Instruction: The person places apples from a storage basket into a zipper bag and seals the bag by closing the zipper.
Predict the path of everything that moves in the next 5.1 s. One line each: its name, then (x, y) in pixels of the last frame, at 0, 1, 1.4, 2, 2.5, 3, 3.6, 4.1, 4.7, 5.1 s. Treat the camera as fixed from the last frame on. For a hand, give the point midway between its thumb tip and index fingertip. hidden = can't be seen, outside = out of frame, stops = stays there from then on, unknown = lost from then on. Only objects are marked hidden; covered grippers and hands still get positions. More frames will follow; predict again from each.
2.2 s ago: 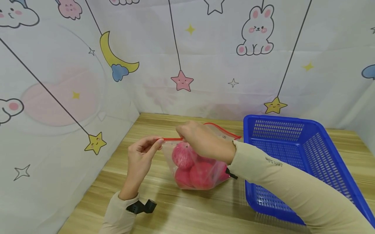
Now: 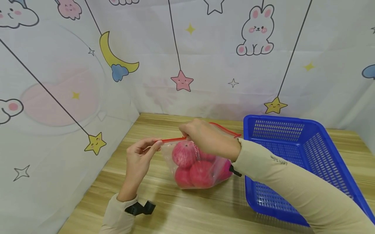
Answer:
right hand: (186, 138) (187, 138) (189, 138) (192, 137) (192, 138) (194, 138) (195, 138) (195, 139) (196, 139) (198, 139)

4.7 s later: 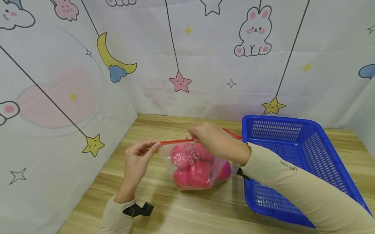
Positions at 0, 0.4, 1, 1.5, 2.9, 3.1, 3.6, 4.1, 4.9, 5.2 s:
right hand: (195, 140) (197, 140) (197, 141) (198, 140) (203, 140) (204, 141) stops

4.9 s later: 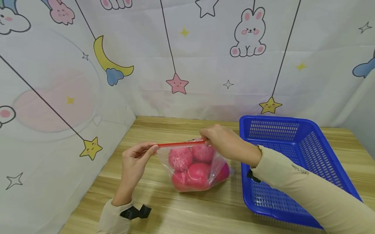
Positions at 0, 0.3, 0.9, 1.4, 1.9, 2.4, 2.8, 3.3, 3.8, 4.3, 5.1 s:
right hand: (203, 143) (203, 143) (205, 143) (206, 143) (208, 143) (210, 144) (212, 143) (214, 143) (216, 143) (218, 143) (220, 143)

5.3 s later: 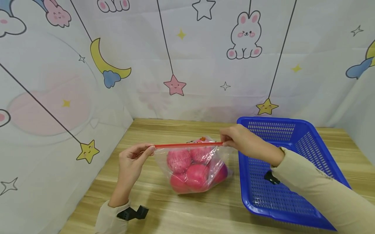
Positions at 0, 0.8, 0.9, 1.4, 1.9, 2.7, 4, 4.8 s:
clear zipper bag of apples: (195, 166) (196, 166) (195, 166) (196, 166) (196, 165) (195, 166) (197, 162) (201, 140)
left hand: (151, 147) (151, 147) (151, 147) (151, 146) (151, 147) (151, 147) (154, 137) (164, 115)
right hand: (219, 144) (222, 144) (223, 144) (225, 145) (225, 145) (228, 145) (231, 140) (234, 118)

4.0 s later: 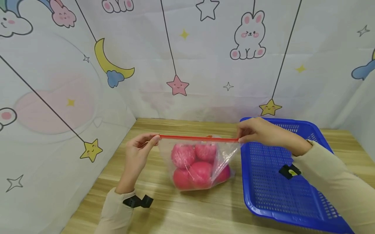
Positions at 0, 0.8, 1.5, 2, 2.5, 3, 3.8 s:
clear zipper bag of apples: (199, 162) (203, 140) (202, 137) (200, 145) (200, 154) (201, 160) hidden
left hand: (157, 136) (166, 115) (165, 112) (161, 126) (162, 147) (159, 163) unknown
right hand: (234, 141) (237, 119) (234, 122) (231, 140) (233, 164) (236, 179) unknown

